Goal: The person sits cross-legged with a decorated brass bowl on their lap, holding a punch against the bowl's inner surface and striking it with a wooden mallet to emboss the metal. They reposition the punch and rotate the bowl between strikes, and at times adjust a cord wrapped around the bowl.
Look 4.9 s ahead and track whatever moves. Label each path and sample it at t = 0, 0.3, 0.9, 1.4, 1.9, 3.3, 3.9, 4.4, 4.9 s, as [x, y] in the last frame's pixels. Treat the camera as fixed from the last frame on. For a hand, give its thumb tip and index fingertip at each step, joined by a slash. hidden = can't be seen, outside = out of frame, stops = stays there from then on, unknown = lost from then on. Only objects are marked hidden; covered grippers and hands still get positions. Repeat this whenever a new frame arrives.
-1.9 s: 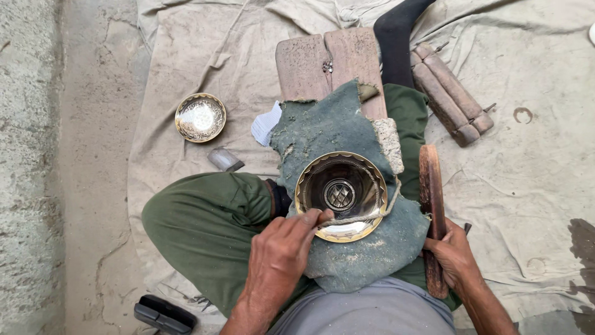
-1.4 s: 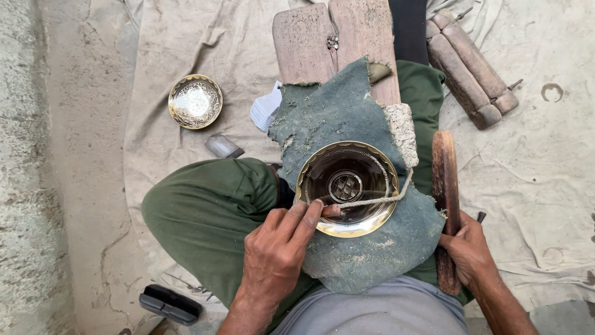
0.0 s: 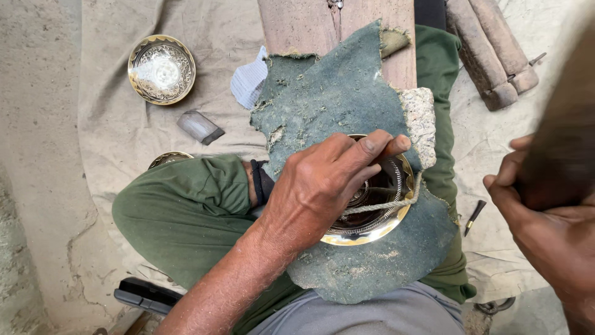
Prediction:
wooden mallet stick: [562, 126] [561, 147] [492, 109] [499, 110] [575, 113] outside [577, 49] [537, 62] [479, 82]
metal punch: [392, 150] [394, 150] [378, 145] [377, 143] [378, 142] [366, 139] [364, 137] [362, 137] [346, 143]
left hand: [375, 171]/[387, 133] [375, 175]/[386, 136] [377, 168]/[377, 131] [373, 163]/[374, 126] [372, 165]/[369, 127] [365, 159]/[359, 123] [364, 160]/[351, 125] [362, 157]/[349, 125] [355, 157]/[341, 126]
right hand: [521, 170]/[513, 154] [501, 169]/[527, 131] [513, 170]/[515, 141] [531, 161]/[536, 137] [515, 136]/[536, 88] [537, 137]/[554, 100] [524, 124]/[507, 84] [529, 127]/[518, 98] [535, 126]/[536, 93]

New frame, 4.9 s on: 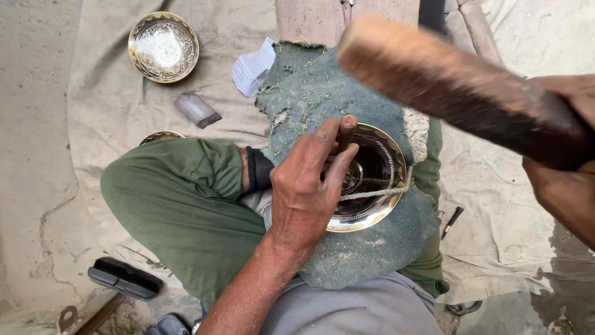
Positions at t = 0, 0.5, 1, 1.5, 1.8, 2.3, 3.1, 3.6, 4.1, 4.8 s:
wooden mallet stick: [470, 93] [433, 120] [436, 107] [562, 57] [437, 99] [424, 116] [452, 65] [465, 56] [422, 105] [554, 51]
metal punch: [345, 135] [346, 140] [346, 132] [333, 137] [335, 133] [338, 139] [331, 133] stops
left hand: [351, 149]/[342, 118] [352, 152]/[342, 125] [355, 150]/[340, 122] [349, 148]/[332, 115] [348, 149]/[330, 115] [348, 150]/[332, 121] [348, 146]/[331, 118] [345, 148]/[328, 117] stops
right hand: [515, 138]/[519, 108] [522, 148]/[507, 128] [512, 122]/[493, 101] [521, 115]/[531, 82] [515, 140]/[508, 97] [506, 131]/[491, 99] [518, 113]/[512, 81] [520, 110]/[514, 76] [514, 116]/[499, 93] [511, 94]/[512, 53]

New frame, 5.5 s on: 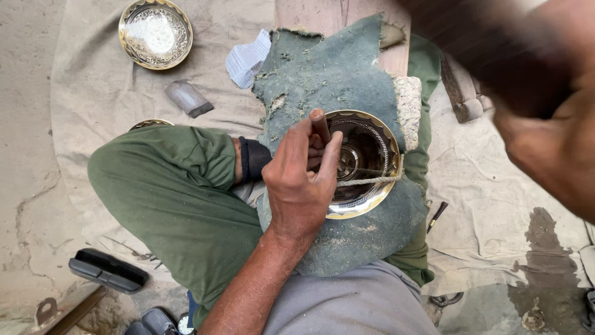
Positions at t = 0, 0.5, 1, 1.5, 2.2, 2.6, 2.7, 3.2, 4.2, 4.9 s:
wooden mallet stick: [493, 47] [490, 42] [490, 38] [447, 90] [525, 66] [574, 116] [494, 91] [574, 97] [410, 205] [531, 119]
metal punch: [321, 128] [323, 124] [323, 127] [332, 124] [343, 120] [351, 124] [353, 122] [359, 121] [292, 155] [331, 135]
left hand: [337, 140]/[318, 118] [339, 139]/[320, 124] [341, 138]/[320, 108] [344, 143]/[326, 114] [348, 141]/[335, 113] [355, 145]/[347, 109] [355, 144]/[347, 107] [356, 145]/[353, 110] [309, 173]/[290, 137] [342, 148]/[327, 117]
right hand: [506, 113]/[501, 96] [498, 95]/[489, 67] [497, 112]/[506, 96] [488, 119]/[479, 86] [492, 125]/[506, 116] [520, 146]/[538, 153] [521, 152]/[536, 155] [515, 156]/[523, 143] [398, 229]/[419, 201] [468, 184]/[485, 155]

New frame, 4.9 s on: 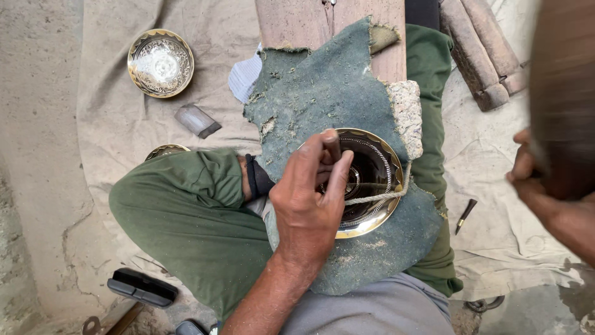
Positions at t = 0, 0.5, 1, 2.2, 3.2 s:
wooden mallet stick: [563, 102] [458, 78] [491, 61] [471, 124] [537, 97]
metal punch: [332, 147] [336, 141] [340, 139] [351, 140] [359, 142]
left hand: [346, 158]/[326, 130] [350, 158]/[329, 130] [353, 157]/[332, 126] [360, 156]/[345, 126] [362, 158]/[351, 130]
right hand: [495, 181]/[512, 147] [521, 143]/[514, 110] [537, 150]/[532, 126] [554, 153]/[543, 120] [536, 146]/[545, 120]

